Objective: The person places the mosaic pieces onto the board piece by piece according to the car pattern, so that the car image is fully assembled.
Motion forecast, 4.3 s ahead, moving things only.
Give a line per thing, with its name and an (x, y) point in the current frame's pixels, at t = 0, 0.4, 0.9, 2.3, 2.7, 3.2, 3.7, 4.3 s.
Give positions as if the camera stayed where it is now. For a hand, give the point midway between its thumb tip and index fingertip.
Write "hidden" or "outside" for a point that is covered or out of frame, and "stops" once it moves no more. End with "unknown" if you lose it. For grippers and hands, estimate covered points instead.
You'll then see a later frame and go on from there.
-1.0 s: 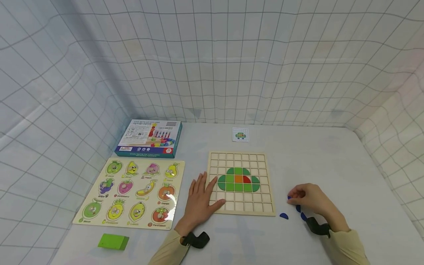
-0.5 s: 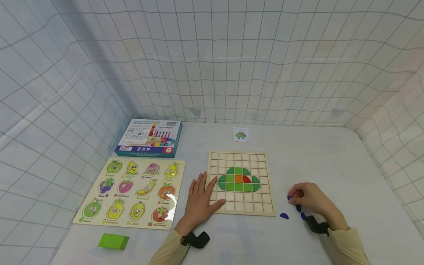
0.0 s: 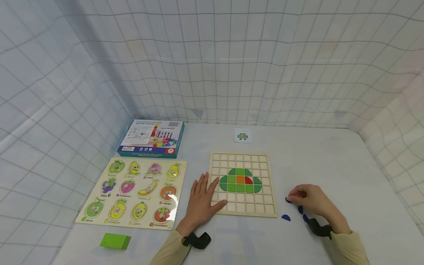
blue semicircle mosaic piece: (288, 200) (287, 199) (286, 200) (269, 194) (253, 193) (238, 191) (233, 193) (230, 195)
right hand: (281, 199) (282, 200) (281, 201) (261, 197) (245, 197) (231, 193) (225, 195) (225, 196)

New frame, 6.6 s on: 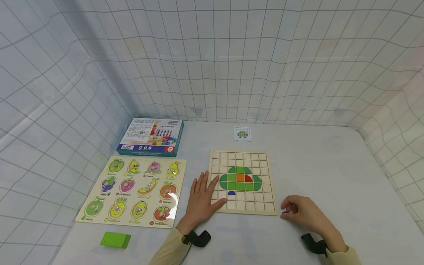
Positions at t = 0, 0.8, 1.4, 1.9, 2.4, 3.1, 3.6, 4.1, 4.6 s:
blue semicircle mosaic piece: (285, 213) (286, 213) (285, 209) (285, 206) (256, 203) (235, 196) (231, 196) stops
right hand: (274, 213) (277, 215) (278, 216) (272, 207) (249, 205) (228, 198) (224, 199) stops

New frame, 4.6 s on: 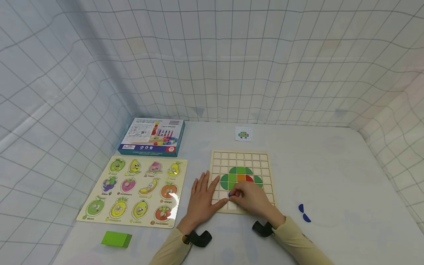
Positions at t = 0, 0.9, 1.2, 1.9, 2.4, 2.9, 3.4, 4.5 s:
blue semicircle mosaic piece: (301, 208) (301, 208) (301, 208) (299, 206) (299, 206) (296, 202) (293, 201) (267, 196)
right hand: (224, 197) (280, 193) (289, 203) (289, 208) (289, 205) (288, 205) (286, 204) (258, 198)

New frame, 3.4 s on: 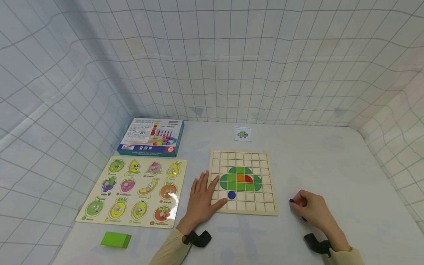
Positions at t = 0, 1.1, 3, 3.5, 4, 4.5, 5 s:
blue semicircle mosaic piece: (292, 201) (266, 195) (252, 195) stops
right hand: (286, 204) (257, 198) (242, 197) stops

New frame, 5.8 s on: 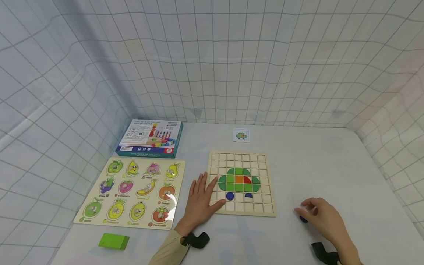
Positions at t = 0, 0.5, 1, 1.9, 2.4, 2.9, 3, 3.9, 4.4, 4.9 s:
blue semicircle mosaic piece: (303, 219) (304, 219) (296, 216) (294, 214) (281, 201) (255, 196) (252, 198) (248, 196) stops
right hand: (291, 209) (295, 221) (290, 218) (287, 216) (274, 203) (250, 199) (247, 200) (241, 200) stops

